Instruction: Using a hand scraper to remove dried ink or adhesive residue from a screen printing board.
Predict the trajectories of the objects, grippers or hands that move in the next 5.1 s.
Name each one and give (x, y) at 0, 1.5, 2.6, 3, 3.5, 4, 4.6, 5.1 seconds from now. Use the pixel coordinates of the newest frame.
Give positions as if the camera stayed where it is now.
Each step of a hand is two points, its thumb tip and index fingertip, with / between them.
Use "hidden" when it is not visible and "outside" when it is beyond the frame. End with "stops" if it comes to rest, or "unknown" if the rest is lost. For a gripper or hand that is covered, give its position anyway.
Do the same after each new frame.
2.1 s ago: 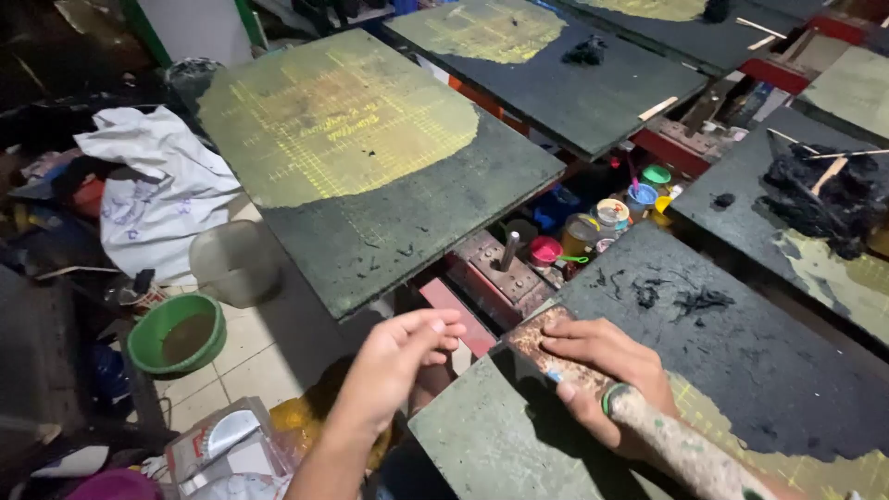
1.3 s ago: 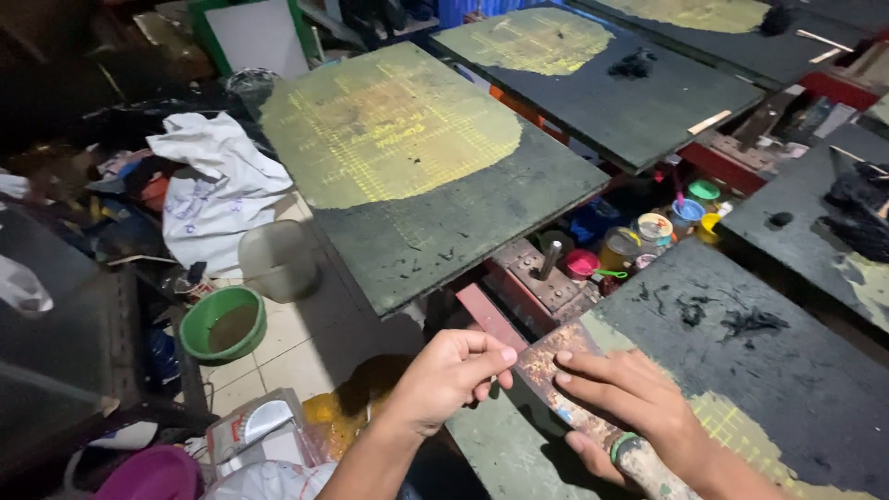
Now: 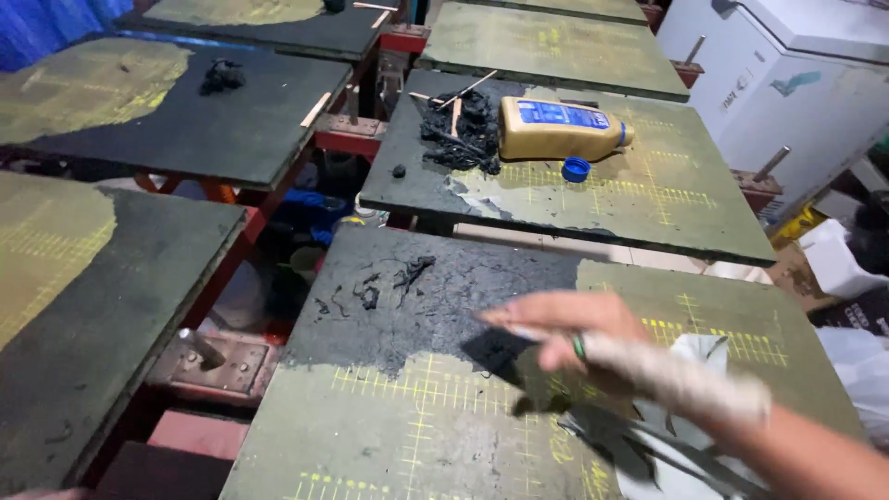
paint-stained hand scraper: (590, 351) (562, 441) outside (785, 452) (563, 432) (556, 445) (534, 445) (526, 452)
pale grey cloth rag: (688, 433) (688, 433) outside (741, 456) (709, 393) stops
left hand: outside/(277, 448) (418, 464)/(437, 387) (412, 467)/(436, 387) (409, 464)/(433, 387) (436, 460)/(441, 392) (444, 405)/(453, 389) stops
right hand: (531, 361)/(499, 306) (546, 409)/(510, 385) outside (721, 428)/(692, 367) (534, 396)/(513, 386) (543, 470)/(512, 420) (535, 441)/(509, 412) (519, 450)/(492, 413)

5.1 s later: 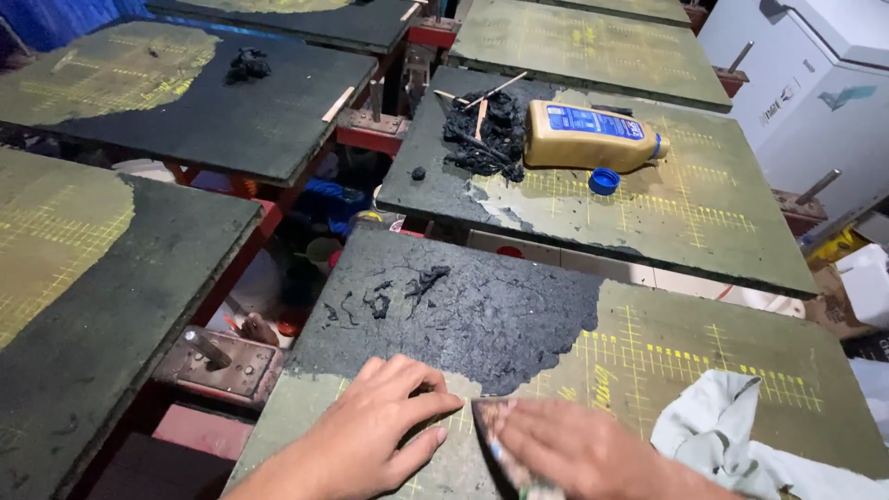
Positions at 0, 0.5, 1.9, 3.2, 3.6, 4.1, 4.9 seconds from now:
paint-stained hand scraper: (531, 483) (518, 483) (576, 481) (545, 474) (583, 424) (542, 481) (523, 478)
right hand: (524, 481)/(498, 438) (509, 479)/(489, 439) (562, 461)/(530, 424) (539, 437)/(504, 411) (549, 410)/(532, 387) (542, 459)/(507, 427) (523, 438)/(501, 410)

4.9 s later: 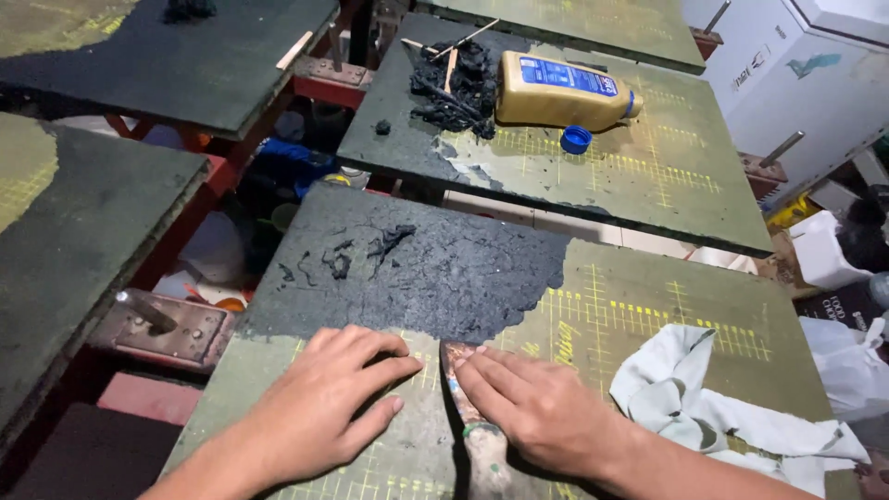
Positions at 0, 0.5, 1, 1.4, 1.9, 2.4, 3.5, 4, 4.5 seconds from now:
paint-stained hand scraper: (482, 432) (550, 442) (534, 442) (530, 417) (531, 416) (527, 443) (481, 424) (489, 381) (492, 417)
right hand: (483, 393)/(462, 367) (534, 406)/(496, 381) (515, 393)/(485, 380) (512, 382)/(483, 371) (522, 383)/(485, 362) (495, 426)/(476, 388) (480, 384)/(447, 361) (489, 374)/(468, 337) (487, 399)/(455, 361)

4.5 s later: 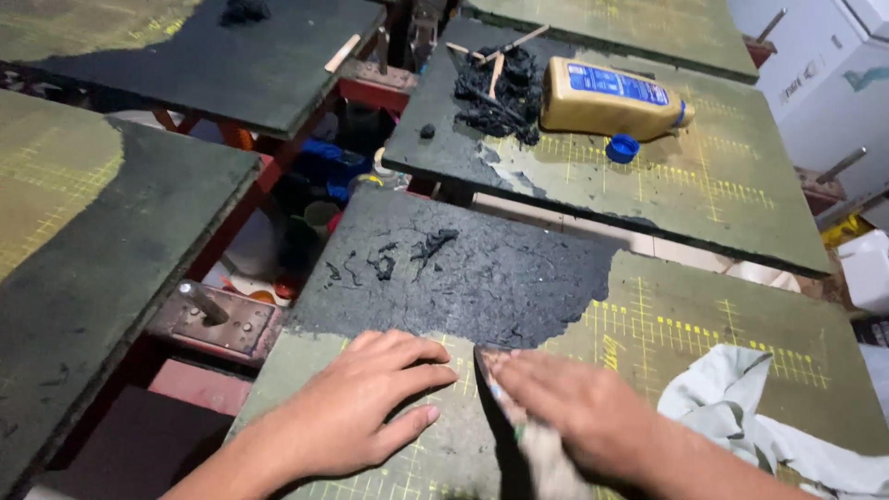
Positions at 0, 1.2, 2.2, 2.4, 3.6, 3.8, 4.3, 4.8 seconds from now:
paint-stained hand scraper: (535, 433) (675, 370) (611, 395) (599, 397) (586, 402) (596, 403) (574, 448) (588, 432)
left hand: (437, 415)/(456, 384) (439, 418)/(455, 385) (496, 342)/(492, 356) (510, 336)/(501, 345) (444, 289)/(442, 300) (431, 308)/(435, 299) (482, 351)/(504, 335) (480, 355)/(501, 341)
right hand: (530, 414)/(497, 373) (627, 363)/(598, 317) (587, 378)/(572, 344) (578, 373)/(564, 345) (581, 378)/(559, 348) (595, 375)/(556, 343) (573, 419)/(531, 387) (575, 399)/(530, 372)

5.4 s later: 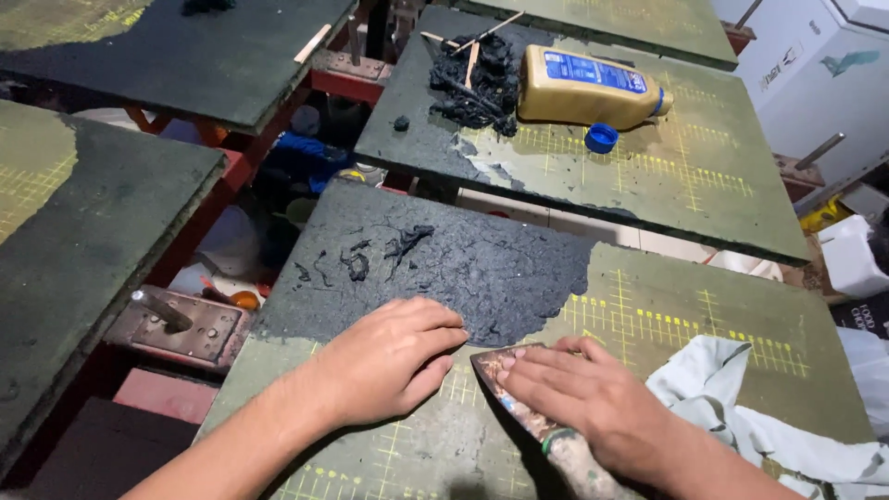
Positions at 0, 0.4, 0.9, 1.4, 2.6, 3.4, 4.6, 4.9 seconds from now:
paint-stained hand scraper: (558, 439) (555, 427) (577, 473) (533, 432) (582, 480) (589, 429) (618, 416) (611, 400)
left hand: (450, 362)/(466, 338) (445, 361)/(466, 336) (435, 358)/(463, 334) (430, 358)/(462, 335) (507, 332)/(505, 284) (516, 335)/(507, 285) (519, 331)/(503, 288) (516, 327)/(504, 286)
right hand: (550, 401)/(503, 377) (541, 389)/(501, 366) (559, 441)/(515, 396) (528, 393)/(486, 368) (558, 441)/(516, 414) (582, 392)/(531, 366) (603, 387)/(555, 367) (595, 370)/(547, 356)

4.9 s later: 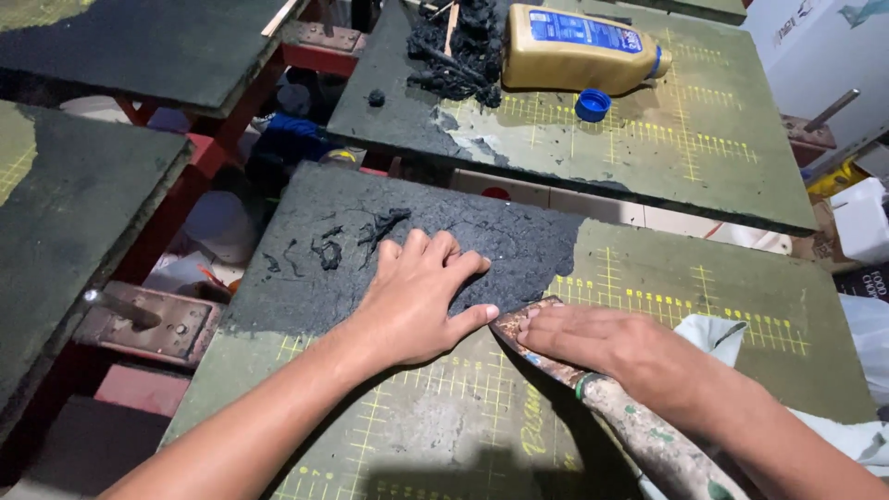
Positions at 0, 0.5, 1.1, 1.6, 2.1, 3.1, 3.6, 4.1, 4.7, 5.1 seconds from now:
paint-stained hand scraper: (590, 385) (656, 344) (575, 388) (565, 393) (570, 463) (486, 409) (461, 411) (462, 460) (474, 405) (467, 415)
left hand: (494, 311)/(483, 268) (506, 317)/(483, 264) (509, 309)/(482, 269) (495, 287)/(483, 268) (442, 337)/(454, 292) (445, 311)/(454, 301) (443, 309)/(454, 299) (434, 305)/(455, 292) (430, 304)/(451, 291) (425, 302)/(453, 290)
right hand: (574, 354)/(526, 340) (624, 336)/(580, 310) (564, 364)/(522, 348) (553, 361)/(523, 323) (557, 420)/(513, 384) (478, 385)/(444, 359) (472, 374)/(431, 348) (462, 423)/(431, 387) (463, 384)/(434, 350) (473, 372)/(432, 348)

